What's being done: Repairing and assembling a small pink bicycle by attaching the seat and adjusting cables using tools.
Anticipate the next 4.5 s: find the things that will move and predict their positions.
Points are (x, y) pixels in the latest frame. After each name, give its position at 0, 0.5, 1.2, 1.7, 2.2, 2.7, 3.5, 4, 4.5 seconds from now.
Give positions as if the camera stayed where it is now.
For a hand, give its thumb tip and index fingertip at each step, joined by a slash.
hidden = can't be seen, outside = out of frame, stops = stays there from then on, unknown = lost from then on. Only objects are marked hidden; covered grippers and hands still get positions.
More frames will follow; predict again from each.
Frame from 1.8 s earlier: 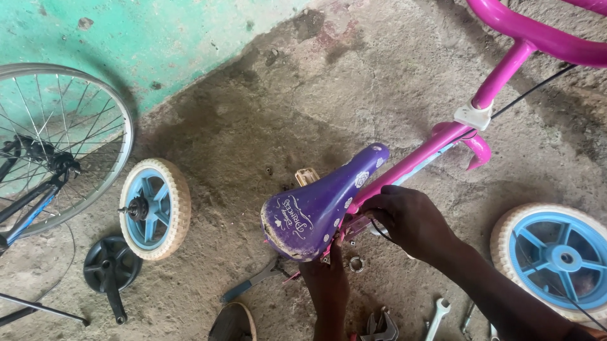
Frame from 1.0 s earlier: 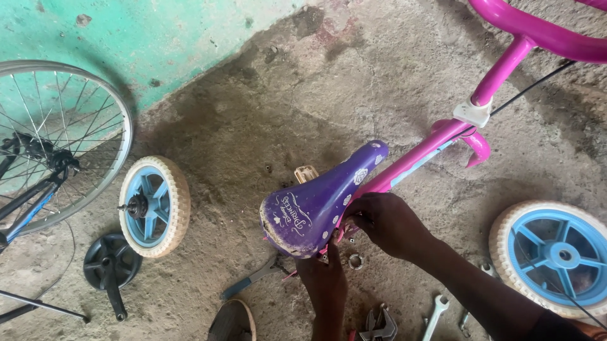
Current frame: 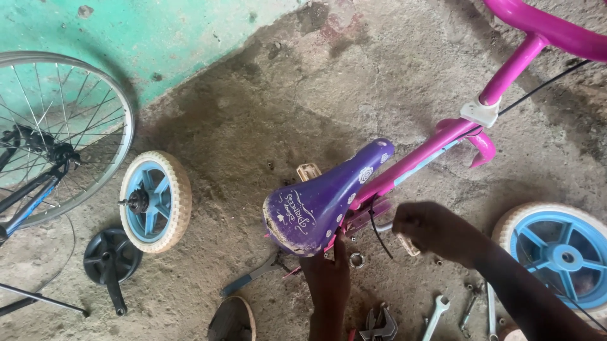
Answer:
left hand: (342, 237)/(331, 224) (340, 233)/(312, 224) (340, 240)/(330, 238) (340, 241)/(327, 232) (339, 240)/(335, 255) (340, 243)/(331, 248) (354, 276)/(353, 264) (315, 260)/(317, 254) (354, 297)/(359, 289)
right hand: (397, 231)/(399, 239) (358, 251)/(354, 253) (344, 225)/(344, 229) (342, 230)/(347, 233) (339, 232)/(343, 230) (340, 234)/(344, 234) (340, 227)/(341, 234) (371, 226)/(363, 223) (433, 292)/(425, 291)

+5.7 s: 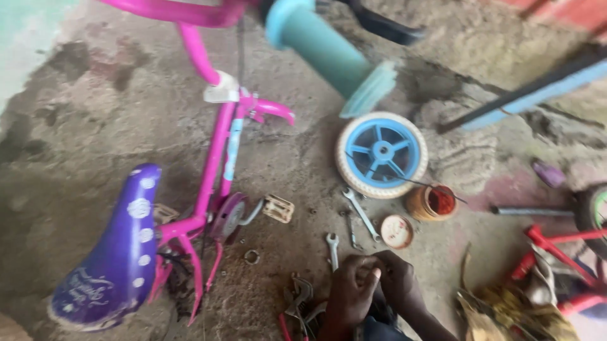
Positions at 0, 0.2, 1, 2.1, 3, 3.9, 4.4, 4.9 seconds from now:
loose brake cable with black housing and metal end: hidden hidden hidden outside outside outside (197, 333) (165, 327)
left hand: (375, 275)/(375, 262) (412, 295)/(412, 278) (315, 284)/(318, 274) outside outside outside outside outside
right hand: (378, 267)/(375, 263) (424, 287)/(420, 284) (503, 310)/(494, 304) unknown

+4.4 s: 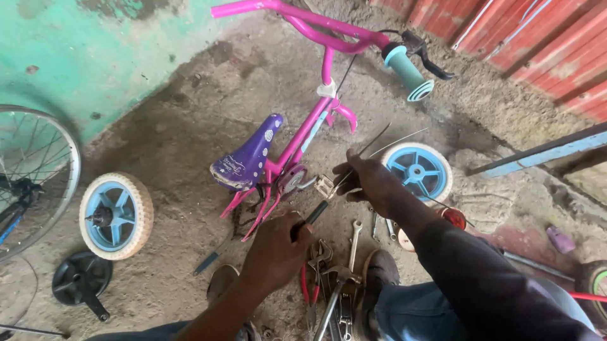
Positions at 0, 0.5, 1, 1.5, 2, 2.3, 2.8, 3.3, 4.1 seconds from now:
red-handled pliers: (310, 276) (310, 276) (310, 276) (304, 275) (311, 245) (366, 158) (319, 242) (350, 173) (356, 164)
loose brake cable with black housing and metal end: (327, 201) (308, 197) (302, 177) (293, 180) (263, 166) (263, 156) (263, 148) (300, 167) (305, 171)
left hand: (305, 228)/(301, 241) (294, 213)/(283, 216) (288, 197)/(278, 200) (272, 204)/(265, 192) (239, 192)/(236, 153) (237, 183)/(233, 178) (245, 188)/(242, 176) (281, 194)/(279, 194) (277, 186)/(295, 208)
right hand: (355, 149)/(334, 175) (337, 255)/(349, 252) (306, 299)/(315, 293) (311, 294)/(306, 285) (323, 258)/(322, 254) (357, 195)/(365, 199) (307, 240)/(325, 220) (317, 172)/(307, 193) (324, 163)/(311, 165)

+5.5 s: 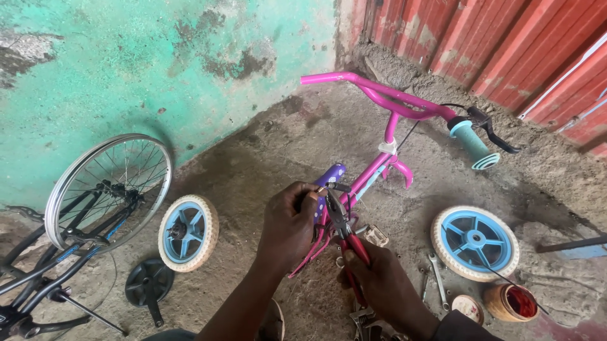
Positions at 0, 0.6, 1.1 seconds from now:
loose brake cable with black housing and metal end: (340, 188) (339, 180) (359, 198)

